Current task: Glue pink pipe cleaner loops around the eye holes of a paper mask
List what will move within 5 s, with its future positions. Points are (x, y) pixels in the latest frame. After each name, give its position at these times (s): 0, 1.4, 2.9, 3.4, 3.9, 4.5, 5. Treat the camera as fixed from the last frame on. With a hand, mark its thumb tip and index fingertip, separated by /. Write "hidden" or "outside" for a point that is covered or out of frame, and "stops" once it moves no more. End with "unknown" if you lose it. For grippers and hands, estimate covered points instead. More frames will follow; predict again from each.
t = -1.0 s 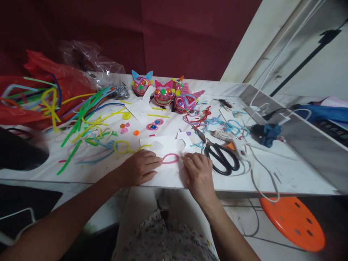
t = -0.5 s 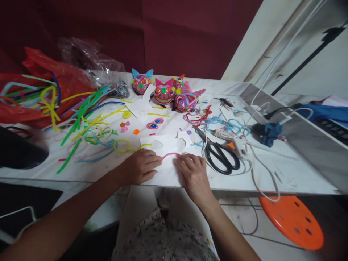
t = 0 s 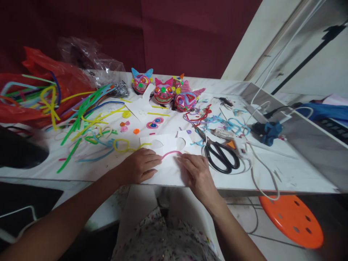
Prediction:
left hand: (157, 168)/(164, 164) (161, 154)/(170, 154) (161, 156)/(170, 153) stops
right hand: (186, 164)/(176, 160) (182, 169)/(171, 166) (173, 158)/(168, 160) (173, 157)/(168, 160) (173, 164)/(170, 162) (192, 163)/(184, 159) (181, 158)/(178, 156)

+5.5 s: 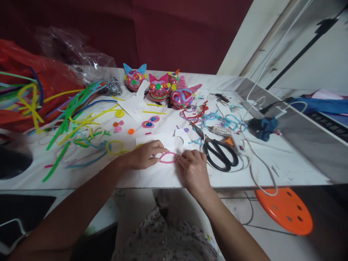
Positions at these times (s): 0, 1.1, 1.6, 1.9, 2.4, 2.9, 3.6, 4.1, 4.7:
white hot glue gun with orange trigger: (227, 134) (227, 134) (227, 134) (229, 133) (269, 131) (246, 148) (213, 172) (206, 171) (205, 171)
left hand: (156, 158)/(169, 155) (156, 155)/(172, 156) (154, 155)/(170, 155) (155, 155)/(171, 155) (158, 156)/(173, 156) (157, 156)/(173, 156) (158, 156)/(173, 156) (157, 156)/(174, 155) (157, 155)/(177, 155)
right hand: (178, 159)/(175, 162) (215, 154)/(210, 149) (238, 147)/(233, 143) (226, 141)/(235, 136) (266, 157)/(280, 149) unknown

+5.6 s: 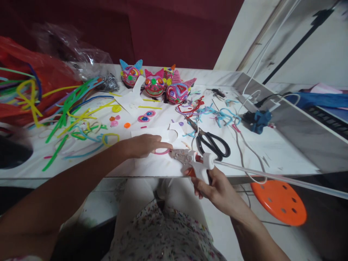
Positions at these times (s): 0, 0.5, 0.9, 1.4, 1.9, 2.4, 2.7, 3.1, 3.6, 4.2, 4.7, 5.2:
right hand: (189, 179)/(189, 172) (189, 179)/(190, 176) (189, 178)/(194, 180) (190, 178)/(195, 181) (191, 175)/(198, 181) (190, 177)/(196, 182) (188, 178)/(196, 187) (190, 177)/(193, 184) (191, 174)/(196, 179) (191, 174)/(196, 178) (191, 174)/(195, 179) (190, 178)/(191, 186)

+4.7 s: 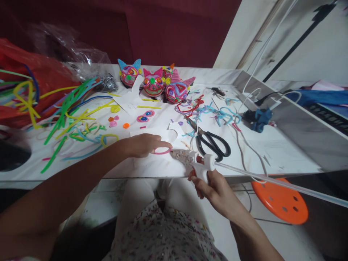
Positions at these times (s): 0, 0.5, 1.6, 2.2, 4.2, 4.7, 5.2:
white hot glue gun with orange trigger: (194, 159) (192, 162) (191, 162) (195, 159) (207, 153) (220, 139) (219, 133)
right hand: (191, 175)/(195, 179) (190, 179)/(191, 187) (189, 178)/(193, 187) (191, 176)/(198, 183) (200, 165)/(217, 182) (219, 145)/(216, 157) (224, 135)/(231, 147)

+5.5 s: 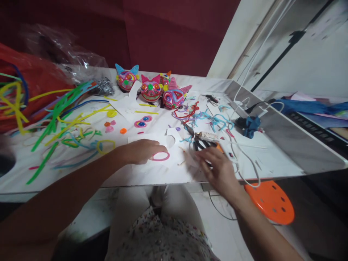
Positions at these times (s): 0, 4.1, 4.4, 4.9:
right hand: (200, 156)/(193, 156) (172, 167)/(164, 161) (171, 168)/(163, 161) (168, 170)/(160, 163)

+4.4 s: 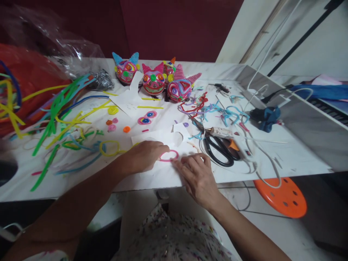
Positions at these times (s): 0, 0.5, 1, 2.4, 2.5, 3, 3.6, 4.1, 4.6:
white hot glue gun with orange trigger: (230, 135) (230, 135) (230, 135) (244, 126) (242, 128) (206, 134) (203, 130) (209, 129) (194, 134)
right hand: (181, 169)/(172, 161) (178, 170)/(168, 163) (191, 168)/(182, 162) (246, 154)/(248, 141) (244, 156)/(246, 143) (212, 160)/(223, 143) (220, 154)/(223, 136) (226, 150)/(226, 134) (211, 151)/(211, 136)

